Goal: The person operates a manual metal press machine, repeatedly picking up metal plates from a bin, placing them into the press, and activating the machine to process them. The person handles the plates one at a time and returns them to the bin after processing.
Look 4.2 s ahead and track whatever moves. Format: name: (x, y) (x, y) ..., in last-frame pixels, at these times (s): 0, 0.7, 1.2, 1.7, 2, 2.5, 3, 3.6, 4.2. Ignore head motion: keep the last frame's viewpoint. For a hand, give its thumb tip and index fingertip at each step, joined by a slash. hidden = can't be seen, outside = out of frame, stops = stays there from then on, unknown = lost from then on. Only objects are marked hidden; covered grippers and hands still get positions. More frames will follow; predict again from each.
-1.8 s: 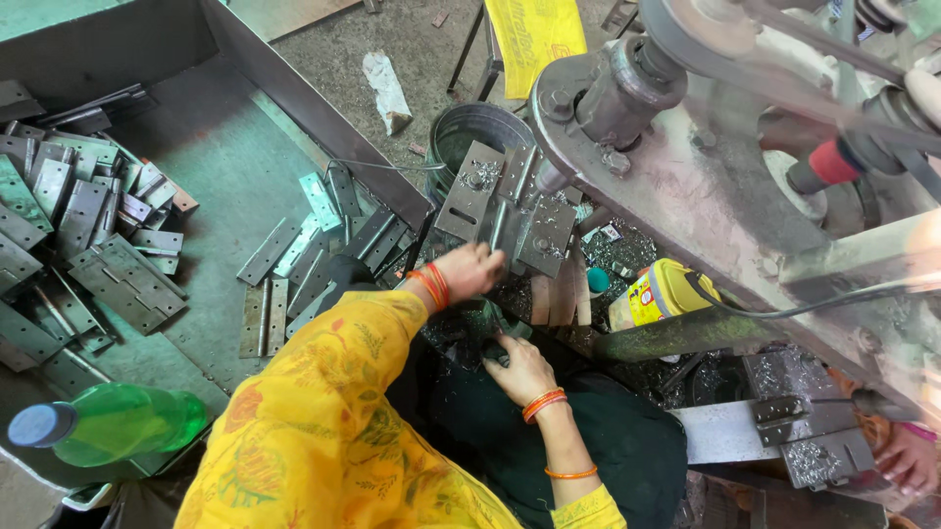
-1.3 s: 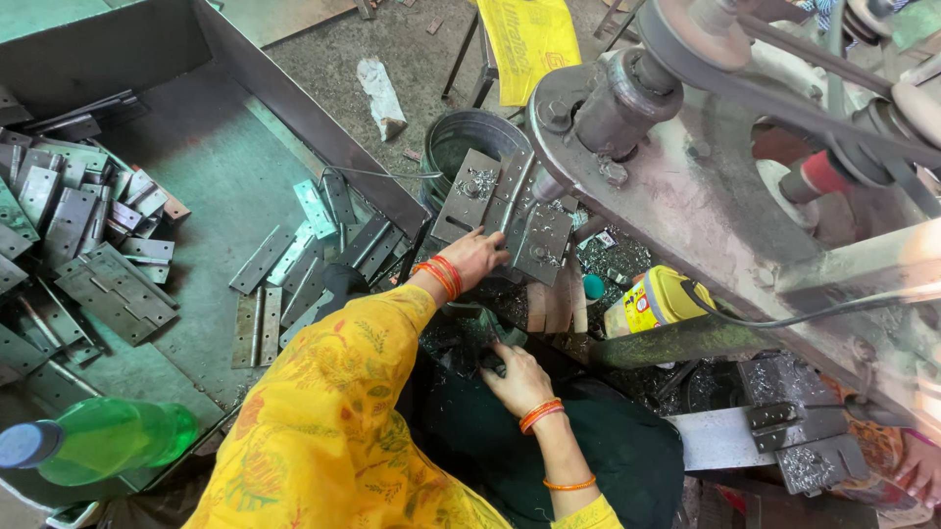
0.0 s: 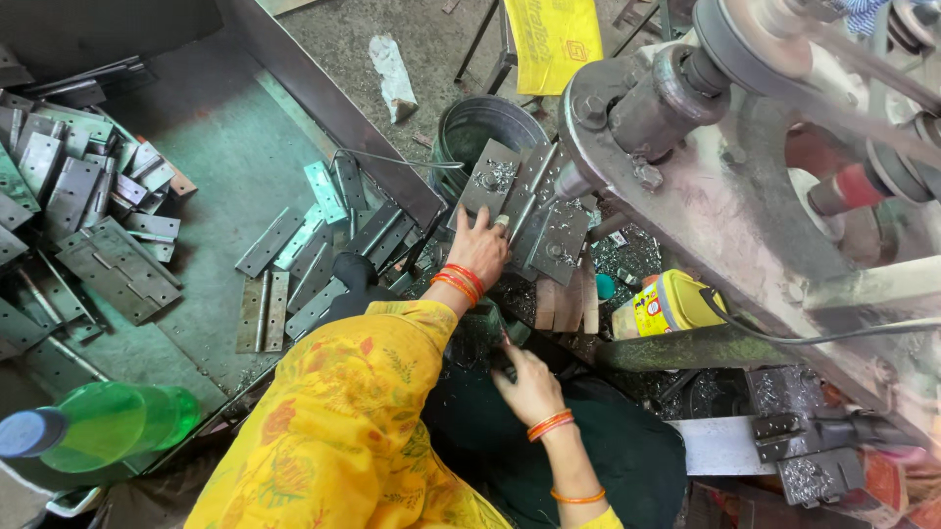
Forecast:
steel hinge: (522, 217) (525, 211) (529, 206) (536, 198) (531, 195) (533, 186) (527, 206) (531, 236) (529, 251)
crank handle with black grip: (503, 363) (497, 367) (500, 368) (487, 385) (504, 358) (481, 389) (505, 342) (524, 346) (524, 384)
left hand: (502, 252)/(498, 242) (508, 247)/(501, 241) (512, 244)/(507, 240) (517, 238)/(515, 222) (520, 241)/(516, 215) (517, 232)/(513, 208) (507, 257)/(501, 243) (518, 266)/(523, 246) (490, 231)/(489, 194)
right hand: (496, 380)/(503, 350) (492, 381)/(496, 355) (494, 380)/(500, 349) (476, 395)/(484, 367) (497, 372)/(504, 345) (473, 408)/(479, 375) (502, 357)/(507, 329) (511, 351)/(522, 320) (552, 292)/(564, 276)

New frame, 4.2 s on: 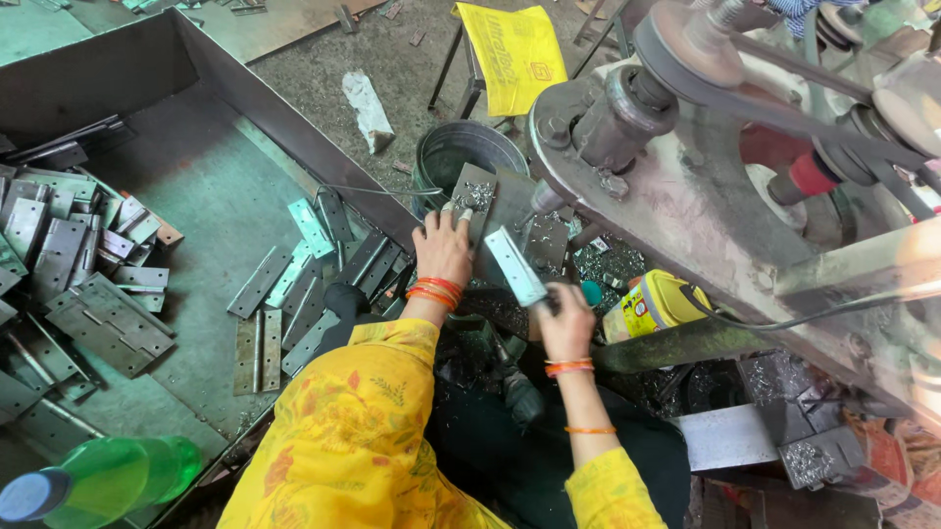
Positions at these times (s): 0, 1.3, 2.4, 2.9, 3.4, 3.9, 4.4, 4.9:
steel hinge: (515, 266) (504, 224) (514, 209) (513, 199) stops
brownish steel hinge: (257, 351) (257, 351) (257, 351) (257, 351) (257, 351) (257, 351) (259, 364) (290, 343)
crank handle with black grip: (523, 397) (497, 382) (494, 383) (491, 384) (499, 386) (507, 383) (513, 360) (513, 364)
left hand: (476, 251)/(471, 214) (497, 256)/(492, 241) (503, 257)/(498, 236) (505, 243)/(497, 225) (510, 243)/(502, 221) (480, 241)/(472, 213) (292, 342)/(265, 322) (292, 337)/(241, 319)
right hand: (542, 303)/(551, 286) (489, 398)/(497, 358) (489, 395)/(494, 363) (490, 400)/(494, 373) (493, 404)/(500, 371) (499, 390)/(506, 358) (504, 371)/(510, 344) (503, 374)/(507, 348)

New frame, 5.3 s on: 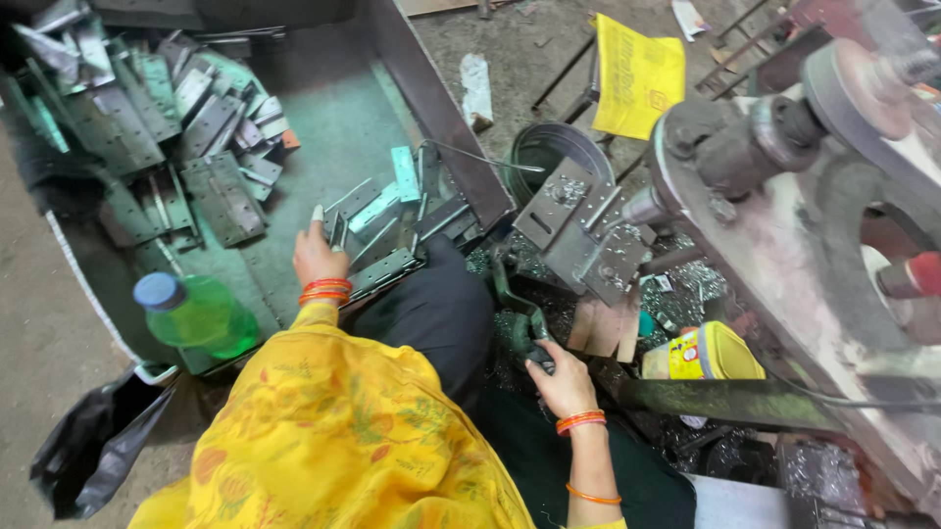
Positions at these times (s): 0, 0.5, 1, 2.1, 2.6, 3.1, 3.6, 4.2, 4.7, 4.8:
steel hinge: (603, 207) (603, 207) (603, 207) (613, 179) hidden hidden hidden hidden hidden hidden
brownish steel hinge: (335, 235) (578, 215) (574, 242) (588, 217) (588, 212) (596, 206) (602, 194) (591, 208) (579, 244) (580, 247)
crank handle with black grip: (540, 357) (536, 360) (531, 354) (535, 360) (533, 362) (516, 374) (518, 374) (533, 356) (537, 358) (540, 359)
left hand: (332, 246)/(317, 206) (547, 230)/(559, 197) (553, 287)/(549, 256) (565, 248)/(561, 240) (566, 251)/(562, 248) (569, 251)/(566, 242) (579, 230)/(579, 213) (557, 251)/(556, 242) (545, 274)/(546, 263) (552, 271)/(556, 259)
right hand: (528, 363)/(539, 343) (521, 367)/(530, 344) (518, 366)/(533, 341) (525, 371)/(538, 347) (523, 377)/(537, 348) (502, 390)/(514, 363) (506, 385)/(520, 354) (521, 366)/(534, 341) stops

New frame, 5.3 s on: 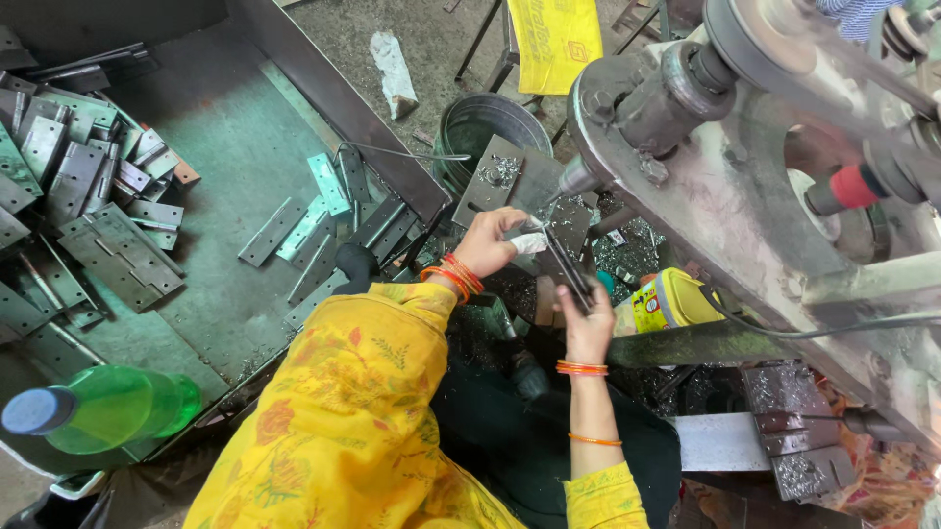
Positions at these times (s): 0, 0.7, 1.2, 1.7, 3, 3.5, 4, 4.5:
brownish steel hinge: (565, 267) (522, 224) (524, 222) (526, 206) (544, 174) (534, 185) stops
folded grey steel hinge: (315, 300) (315, 300) (315, 300) (315, 300) (315, 300) (315, 300) (338, 283) (350, 291)
crank handle with black grip: (529, 376) (529, 376) (491, 376) (486, 380) (497, 368) (502, 363) (507, 350) (505, 351)
left hand: (523, 244)/(533, 223) (506, 269)/(509, 232) (511, 255)/(507, 231) (516, 235)/(512, 222) (528, 224)/(521, 206) (490, 226)/(487, 201) (327, 300)/(320, 275) (328, 300)/(338, 271)
right hand: (560, 289)/(576, 274) (511, 331)/(522, 300) (477, 382)/(484, 348) (476, 388)/(481, 357) (490, 381)/(503, 348) (498, 370)/(503, 341) (503, 352)/(509, 326) (502, 355)/(508, 330)

